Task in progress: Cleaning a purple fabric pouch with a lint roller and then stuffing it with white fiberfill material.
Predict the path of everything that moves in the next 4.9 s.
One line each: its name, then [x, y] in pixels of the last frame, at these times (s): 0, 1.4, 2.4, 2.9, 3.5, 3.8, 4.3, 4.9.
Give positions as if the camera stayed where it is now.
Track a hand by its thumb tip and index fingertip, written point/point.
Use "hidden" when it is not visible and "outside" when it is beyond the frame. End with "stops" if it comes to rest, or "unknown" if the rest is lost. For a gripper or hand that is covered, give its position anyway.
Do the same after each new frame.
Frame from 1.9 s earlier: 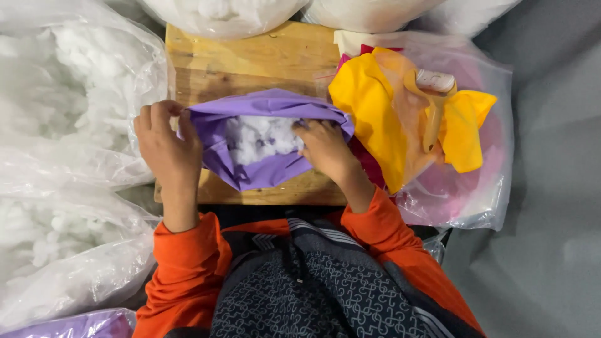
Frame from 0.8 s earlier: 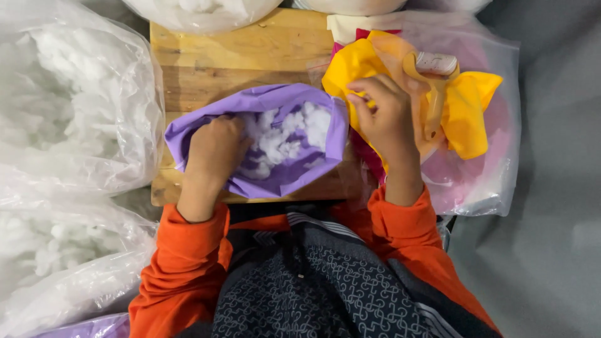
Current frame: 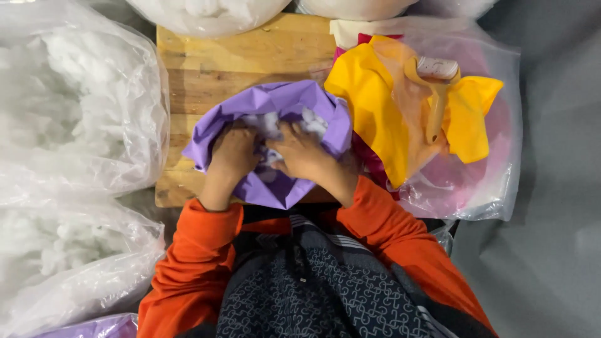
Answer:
handful of white fiberfill: hidden outside [274, 143] [266, 144] hidden hidden hidden hidden
left hand: [255, 150]/[251, 135] outside [252, 148]/[252, 140] [266, 160]/[261, 141] [265, 151]/[268, 139] [258, 118]/[258, 116] [223, 141]/[208, 125] [151, 140]/[145, 138]
right hand: [274, 160]/[267, 139] outside [304, 126]/[310, 117] [272, 124]/[273, 114] [280, 116]/[277, 107] [309, 178]/[308, 164] [296, 127]/[292, 119] [382, 93]/[379, 110]

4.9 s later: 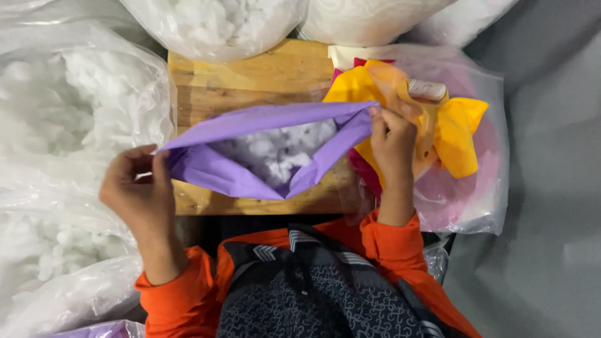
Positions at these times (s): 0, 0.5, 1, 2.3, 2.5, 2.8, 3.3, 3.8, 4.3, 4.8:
purple fabric pouch: [270, 148] [275, 160] [274, 142] [276, 154] stops
handful of white fiberfill: hidden hidden hidden hidden hidden hidden hidden [276, 150] [262, 149] [295, 150]
left hand: [159, 151]/[154, 149] [173, 141]/[173, 135] [190, 171]/[190, 123] [168, 45]/[149, 23] [178, 44]/[149, 17] [193, 49]/[170, 23] [191, 63]/[148, 24] [280, 170]/[276, 146] [253, 163]/[273, 149] [277, 164]/[286, 146]
right hand: [375, 111]/[373, 127] [366, 130]/[369, 113] [314, 162]/[306, 110] outside outside unknown

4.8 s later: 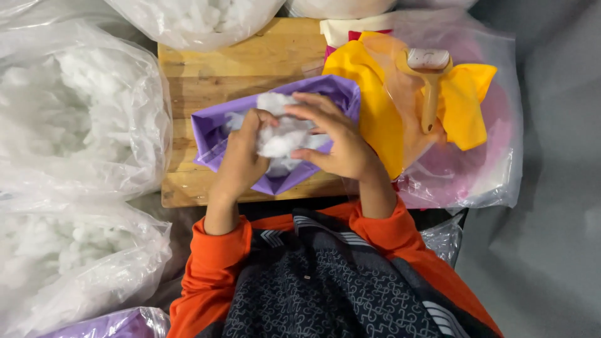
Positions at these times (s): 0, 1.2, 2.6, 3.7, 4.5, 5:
purple fabric pouch: [276, 131] [276, 131] [276, 131] [263, 133] stops
handful of white fiberfill: [285, 130] [276, 143] hidden hidden hidden hidden
left hand: [268, 145]/[275, 125] [260, 150]/[266, 106] [255, 129]/[249, 123] [179, 143]/[186, 141] [138, 141]/[100, 128] [108, 159]/[116, 144]
right hand: [295, 146]/[291, 105] [272, 148]/[265, 137] [295, 136]/[286, 121] [355, 98]/[345, 86] [392, 84]/[390, 83] [412, 84]/[406, 82]

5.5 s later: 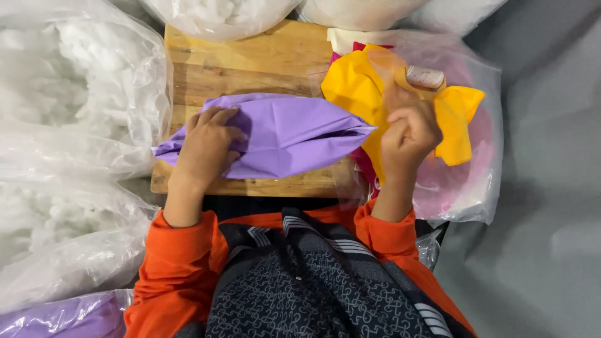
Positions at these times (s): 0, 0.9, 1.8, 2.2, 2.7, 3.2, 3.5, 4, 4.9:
purple fabric pouch: [268, 135] [278, 128] [254, 133] stops
handful of white fiberfill: hidden hidden hidden hidden outside [239, 35] [273, 115] [237, 122] [270, 120]
left hand: [236, 155]/[242, 143] [259, 189]/[246, 131] [154, 98]/[129, 74] [183, 15]/outside [177, 20]/[167, 0] [191, 53]/outside [286, 178]/[230, 43] [249, 126]/[231, 105] [277, 117]/[263, 96]
right hand: [406, 114]/[384, 124] [317, 115]/[328, 66] [250, 76]/[231, 46] [198, 12]/outside outside unknown

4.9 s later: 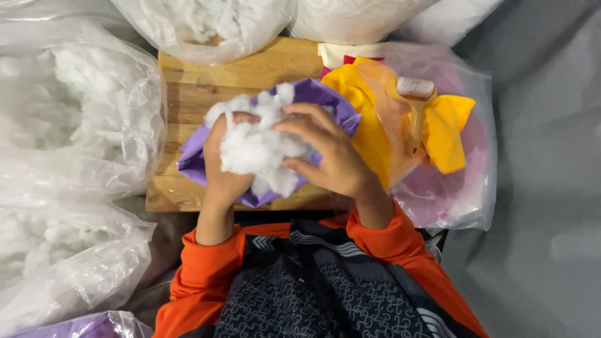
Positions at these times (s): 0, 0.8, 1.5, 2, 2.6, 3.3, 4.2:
handful of white fiberfill: [258, 143] [217, 137] [190, 140] [248, 138] [281, 145] [239, 129] [260, 142]
left hand: [266, 139]/[251, 119] [221, 140]/[206, 112] [227, 148]/[208, 122] [271, 135]/[256, 107] [275, 161]/[278, 122] [234, 146]/[231, 115] [246, 128]/[253, 111]
right hand: [284, 158]/[282, 123] [281, 138]/[276, 106] [250, 172]/[258, 170] [264, 146]/[266, 132] [286, 130]/[285, 123] [292, 119]/[285, 109] [273, 150]/[271, 138]

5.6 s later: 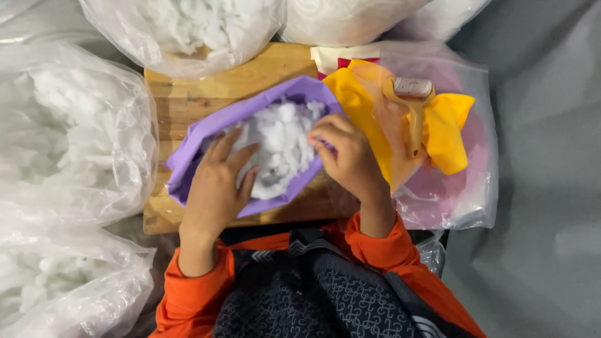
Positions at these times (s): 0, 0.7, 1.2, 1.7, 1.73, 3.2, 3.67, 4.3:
purple fabric pouch: [257, 146] [263, 149] [273, 157] [255, 151] [255, 151] [251, 161] [251, 165] [254, 151]
left hand: [256, 172]/[261, 148] [201, 175]/[168, 152] [221, 179]/[214, 157] [174, 170]/[161, 153] [181, 168]/[165, 154] [71, 169]/[58, 170] [96, 171]/[93, 156] [233, 161]/[227, 124]
right hand: [309, 140]/[306, 137] [266, 169]/[257, 142] [250, 188]/[235, 172] [298, 155]/[291, 144] [300, 155]/[292, 143] [411, 123]/[417, 121] [393, 131]/[393, 128] [317, 186]/[324, 185]

